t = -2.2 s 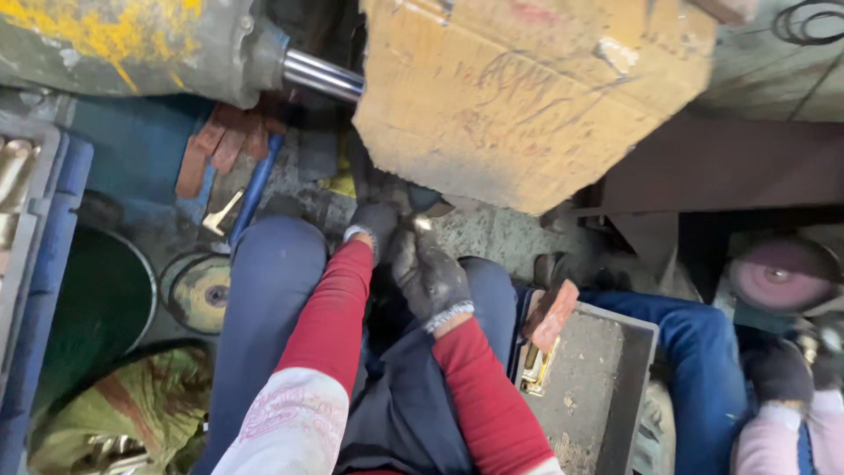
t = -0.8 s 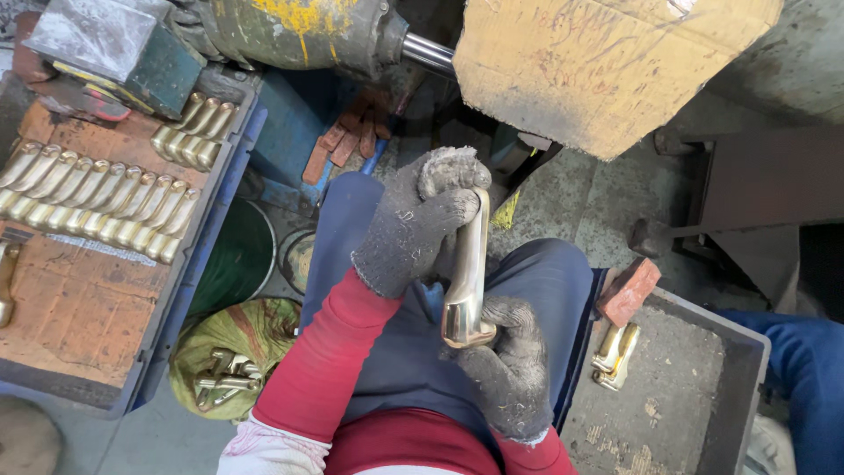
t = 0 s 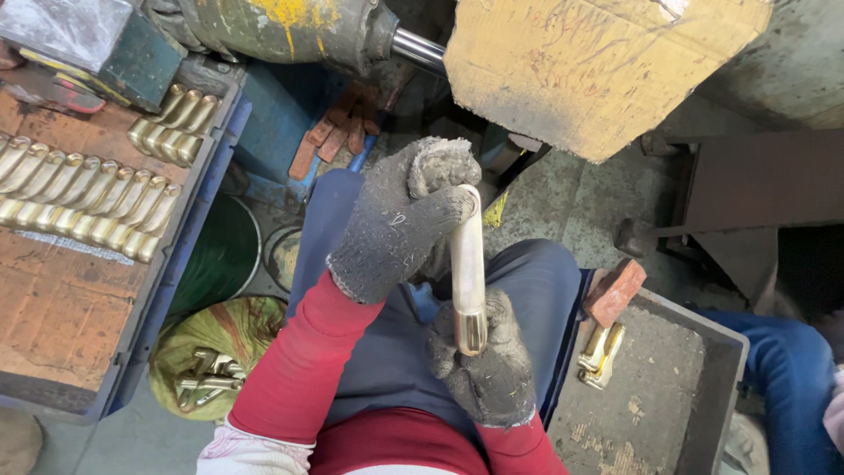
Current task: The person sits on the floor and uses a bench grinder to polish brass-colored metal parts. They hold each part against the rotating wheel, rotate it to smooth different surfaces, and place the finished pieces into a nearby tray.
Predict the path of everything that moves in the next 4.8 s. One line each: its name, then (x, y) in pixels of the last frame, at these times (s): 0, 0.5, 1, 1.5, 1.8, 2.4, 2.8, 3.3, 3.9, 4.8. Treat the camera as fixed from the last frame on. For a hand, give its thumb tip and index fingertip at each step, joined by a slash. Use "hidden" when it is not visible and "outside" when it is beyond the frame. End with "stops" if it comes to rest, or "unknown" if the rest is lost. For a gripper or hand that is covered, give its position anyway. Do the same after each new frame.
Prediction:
brass lever handle: (468, 270) (470, 267) (467, 217) (486, 207) (489, 206) (481, 197) (461, 221) (475, 269) stops
left hand: (461, 202)/(464, 153) (458, 196)/(459, 147) (450, 178)/(450, 169) (459, 194)/(458, 192) (471, 183)/(462, 176) (452, 197)/(452, 196) (456, 175)/(456, 151) (476, 209)/(479, 164) (473, 211)/(474, 164) (464, 206)/(466, 165)
right hand: (465, 337)/(474, 299) (487, 302)/(464, 299) (473, 265)/(468, 245) (477, 201)/(474, 209) (481, 189)/(472, 198) (464, 188)/(460, 194) (445, 274)/(451, 266) (447, 330)/(459, 295) (452, 345)/(462, 305) (460, 351)/(467, 308)

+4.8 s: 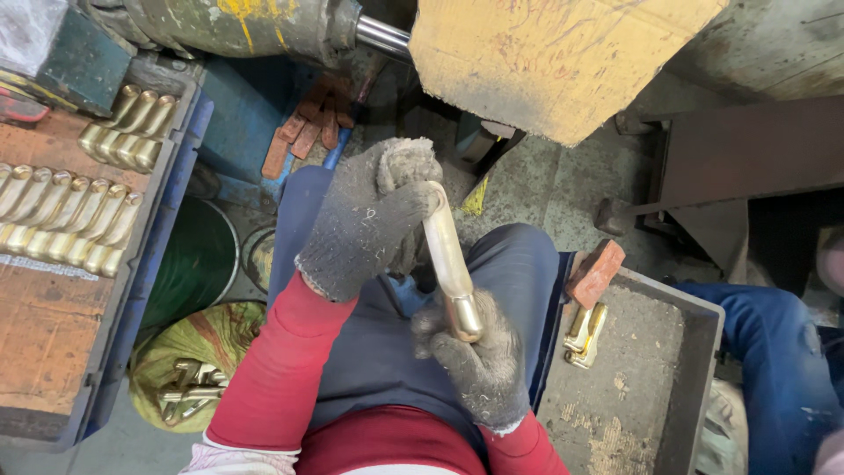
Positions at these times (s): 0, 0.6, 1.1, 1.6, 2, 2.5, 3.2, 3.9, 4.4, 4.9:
brass lever handle: (448, 260) (442, 269) (449, 278) (512, 311) (635, 389) (661, 365) (661, 365) (661, 365) (661, 365) hidden
reddish-brown polishing compound bar: (596, 273) (596, 273) (596, 273) (596, 273) (596, 273) (596, 273) (593, 276) (454, 227) (467, 211) hidden
left hand: (428, 194)/(428, 152) (424, 200)/(431, 163) (441, 217)/(455, 189) (508, 251)/(524, 230) (581, 317)/(590, 314) (441, 218)/(448, 213) (433, 229)/(438, 231) (436, 237)/(441, 229) (448, 213)/(452, 205) (408, 194)/(413, 165)
right hand: (436, 340)/(441, 298) (464, 349)/(461, 302) (465, 347)/(470, 314) (526, 371)/(531, 344) (655, 401)/(647, 404) (632, 386)/(628, 383) (576, 260)/(644, 275) (449, 214)/(454, 196) (464, 200)/(488, 181) unknown

